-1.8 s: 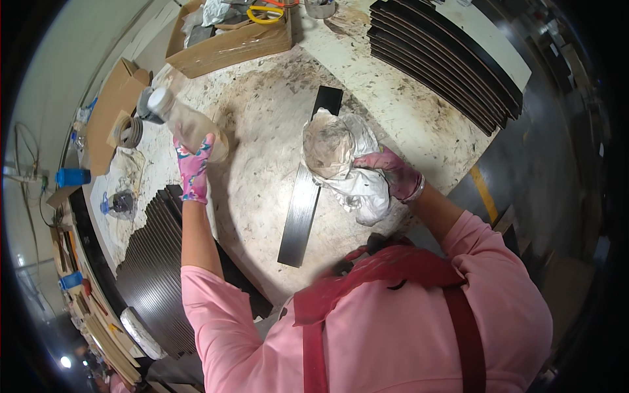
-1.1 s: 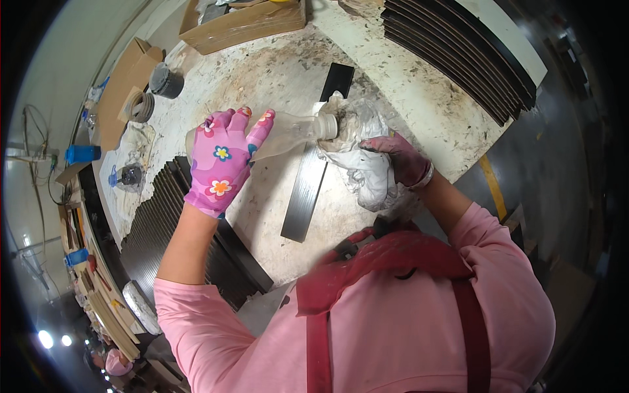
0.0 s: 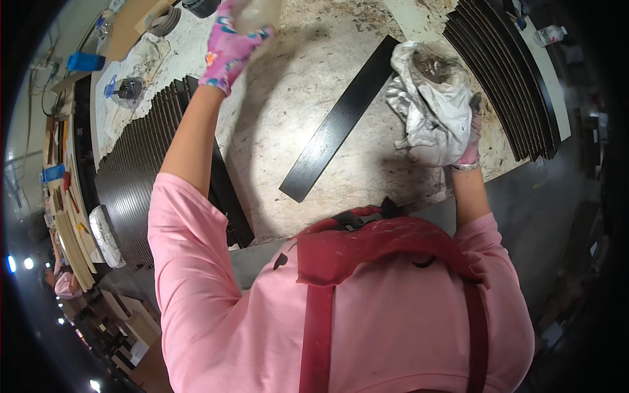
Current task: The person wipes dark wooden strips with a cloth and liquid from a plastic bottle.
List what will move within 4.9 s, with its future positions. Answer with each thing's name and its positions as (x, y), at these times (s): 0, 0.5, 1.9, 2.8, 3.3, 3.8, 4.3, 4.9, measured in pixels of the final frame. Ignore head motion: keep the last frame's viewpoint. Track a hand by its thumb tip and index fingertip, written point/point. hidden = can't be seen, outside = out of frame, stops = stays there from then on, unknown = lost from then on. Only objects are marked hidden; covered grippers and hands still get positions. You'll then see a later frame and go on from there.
translucent plastic bottle: (258, 14) (230, 32) stops
stained white cloth: (432, 101) (440, 96) (427, 57) (402, 72) (396, 61) (388, 73) (377, 80) (429, 50)
left hand: (276, 30)/(252, 2) (279, 142)/(237, 108) (306, 192)/(285, 175) (306, 190)/(284, 173) (306, 191)/(283, 175) (305, 190)/(284, 174) (304, 191)/(283, 177) (295, 187)/(303, 176)
right hand: (477, 98)/(443, 78) (463, 93)/(450, 80) (397, 53)/(403, 43) (370, 77)/(374, 62) (374, 58)/(378, 49) (354, 86)/(354, 73) (343, 74)/(354, 68) (408, 34)/(405, 21)

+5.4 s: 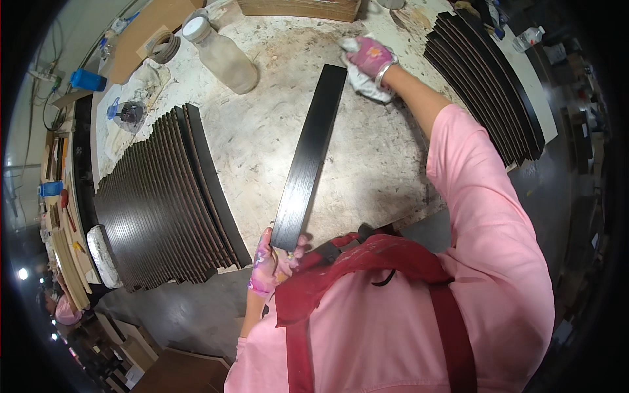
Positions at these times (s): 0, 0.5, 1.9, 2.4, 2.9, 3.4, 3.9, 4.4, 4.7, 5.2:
stained white cloth: (366, 71) (342, 91) (386, 172) (389, 178) (385, 176) (401, 186) (434, 116) (345, 117) (316, 195) (340, 139)
dark wooden strip: (311, 155) (294, 173) (473, 114) (472, 103) (417, 117) stops
dark wooden strip: (214, 187) (214, 187) (214, 187) (214, 187) (207, 187) (240, 203) (308, 158) (308, 160) (309, 150) (306, 162)
left hand: (266, 229)/(299, 230) (267, 224)/(291, 219) (370, 135)/(383, 95) (428, 96)/(446, 83) (225, 214)/(194, 196) (233, 243)/(227, 231) (265, 223)/(249, 209) (296, 225)/(268, 210) stops
right hand: (339, 50)/(349, 46) (313, 102)/(315, 87) (362, 202)/(358, 183) (360, 206)/(354, 184) (366, 206)/(358, 182) (380, 182)/(378, 153) (425, 100)/(418, 78) (308, 154)/(316, 147) (304, 209)/(294, 190) (327, 170)/(313, 146)

